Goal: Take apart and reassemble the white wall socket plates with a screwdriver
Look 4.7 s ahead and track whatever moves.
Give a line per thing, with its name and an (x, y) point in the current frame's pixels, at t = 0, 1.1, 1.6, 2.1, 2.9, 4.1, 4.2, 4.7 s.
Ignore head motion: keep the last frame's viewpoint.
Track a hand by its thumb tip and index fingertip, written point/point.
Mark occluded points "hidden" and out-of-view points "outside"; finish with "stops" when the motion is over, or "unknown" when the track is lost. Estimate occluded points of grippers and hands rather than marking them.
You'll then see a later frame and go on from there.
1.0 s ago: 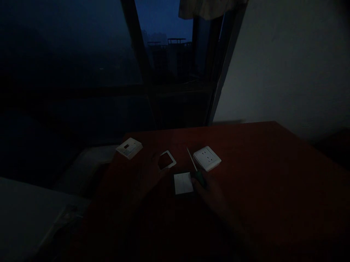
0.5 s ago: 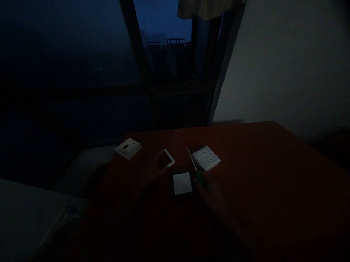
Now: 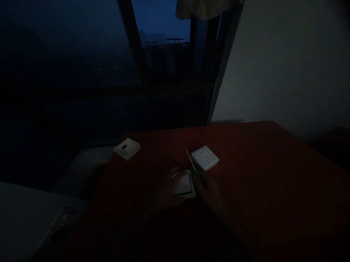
green-handled screwdriver: (197, 172) (196, 172) (195, 173) (195, 173) (212, 157) (225, 215) stops
white switch cover frame: (184, 184) (183, 181) (149, 175) (119, 169) (115, 171) stops
white wall switch body: (183, 183) (183, 182) (150, 175) (119, 169) (115, 171) stops
five-hole wall socket body: (205, 157) (205, 157) (205, 157) (205, 157) (199, 163) (192, 176) stops
white socket cover frame: (205, 156) (205, 156) (205, 156) (205, 156) (199, 162) (192, 176) stops
right hand: (195, 177)/(193, 179) (194, 180)/(192, 179) (194, 179)/(193, 180) (193, 180)/(192, 180) (210, 160)/(208, 162) (235, 233)/(228, 209) (234, 234)/(227, 211) (232, 234)/(225, 213)

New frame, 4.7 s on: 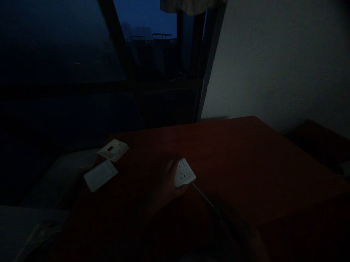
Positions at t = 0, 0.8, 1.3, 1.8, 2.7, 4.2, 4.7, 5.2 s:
green-handled screwdriver: (215, 209) (215, 208) (215, 209) (209, 204) (215, 195) (217, 165) (200, 150) (195, 152)
white socket cover frame: (184, 173) (184, 173) (184, 173) (189, 177) (159, 163) (155, 163) stops
left hand: (185, 185)/(181, 160) (186, 185)/(182, 160) (185, 185)/(181, 160) (190, 193)/(188, 164) (166, 164)/(161, 152) (189, 188)/(184, 163) stops
right hand: (223, 224)/(216, 205) (224, 224)/(216, 204) (223, 225)/(215, 205) (213, 210)/(206, 198) (220, 202)/(215, 192) (222, 162)/(220, 167) (191, 136)/(200, 138) (185, 132)/(187, 133)

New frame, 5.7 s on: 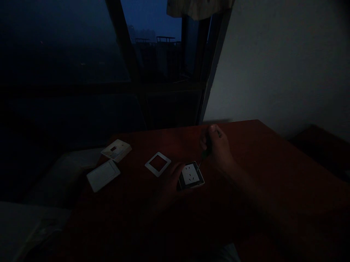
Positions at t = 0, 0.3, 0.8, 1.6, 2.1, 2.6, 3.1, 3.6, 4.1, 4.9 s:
right hand: (209, 126)/(207, 137) (196, 137)/(191, 136) (193, 142)/(200, 142) (201, 140)/(207, 138) (206, 144)/(208, 139) (208, 150)/(201, 142) (208, 154)/(197, 141) (206, 147)/(203, 135) (205, 146)/(203, 140) (210, 145)/(207, 139)

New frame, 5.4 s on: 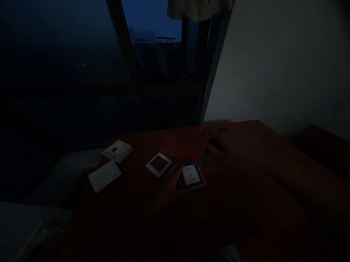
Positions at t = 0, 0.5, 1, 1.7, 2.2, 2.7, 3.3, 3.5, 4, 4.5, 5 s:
green-handled screwdriver: (207, 155) (208, 156) (206, 156) (207, 155) (206, 155) (207, 156) (206, 156) (207, 156) (217, 152) (211, 159) (210, 159)
left hand: (191, 189)/(187, 165) (191, 190)/(187, 165) (192, 189)/(187, 164) (191, 189)/(187, 165) (192, 189)/(187, 164) (191, 189)/(187, 165) (192, 189)/(188, 164) (192, 189)/(188, 164) (191, 182)/(191, 164) (196, 171)/(195, 175) (197, 172)/(195, 174)
right hand: (209, 148)/(203, 138) (210, 146)/(207, 142) (210, 159)/(196, 143) (209, 148)/(202, 141) (207, 148)/(206, 143) (215, 155)/(200, 146) (209, 153)/(203, 146) (209, 150)/(202, 148) (227, 147)/(226, 147) (220, 156)/(219, 158) (220, 156)/(218, 157)

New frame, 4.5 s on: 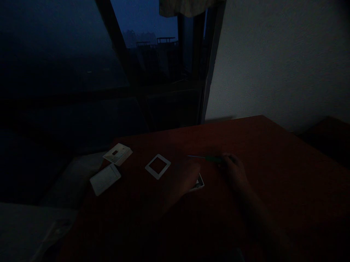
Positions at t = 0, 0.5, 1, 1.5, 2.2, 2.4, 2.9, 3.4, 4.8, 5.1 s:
green-handled screwdriver: (212, 159) (211, 159) (211, 159) (211, 159) (211, 159) (210, 159) (211, 159) (212, 159) (198, 164) (192, 165)
left hand: (197, 172)/(196, 175) (198, 173)/(196, 174) (197, 172)/(198, 175) (199, 170)/(199, 173) (201, 169)/(199, 170) (205, 167)/(200, 167) (142, 177)/(142, 180) (135, 186)/(136, 187) (191, 193)/(181, 166) (192, 193)/(182, 166)
right hand: (222, 155)/(221, 157) (221, 156)/(220, 157) (221, 156)/(220, 157) (221, 155)/(220, 157) (221, 156)/(220, 157) (221, 156)/(219, 157) (220, 156)/(219, 157) (223, 156)/(222, 157) (200, 156)/(200, 154) (191, 154)/(193, 153)

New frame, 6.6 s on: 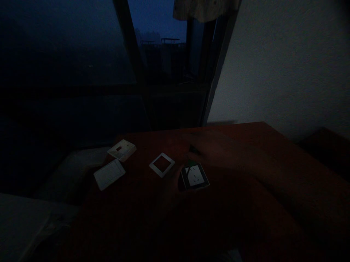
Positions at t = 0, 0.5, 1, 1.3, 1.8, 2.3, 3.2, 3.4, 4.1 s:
right hand: (188, 154)/(182, 146) (187, 148)/(195, 148) (187, 149)/(189, 143) (187, 158)/(179, 147) (187, 152)/(189, 146) (188, 150)/(191, 145) (192, 159)/(180, 143) (189, 152)/(187, 141) (195, 158)/(184, 145)

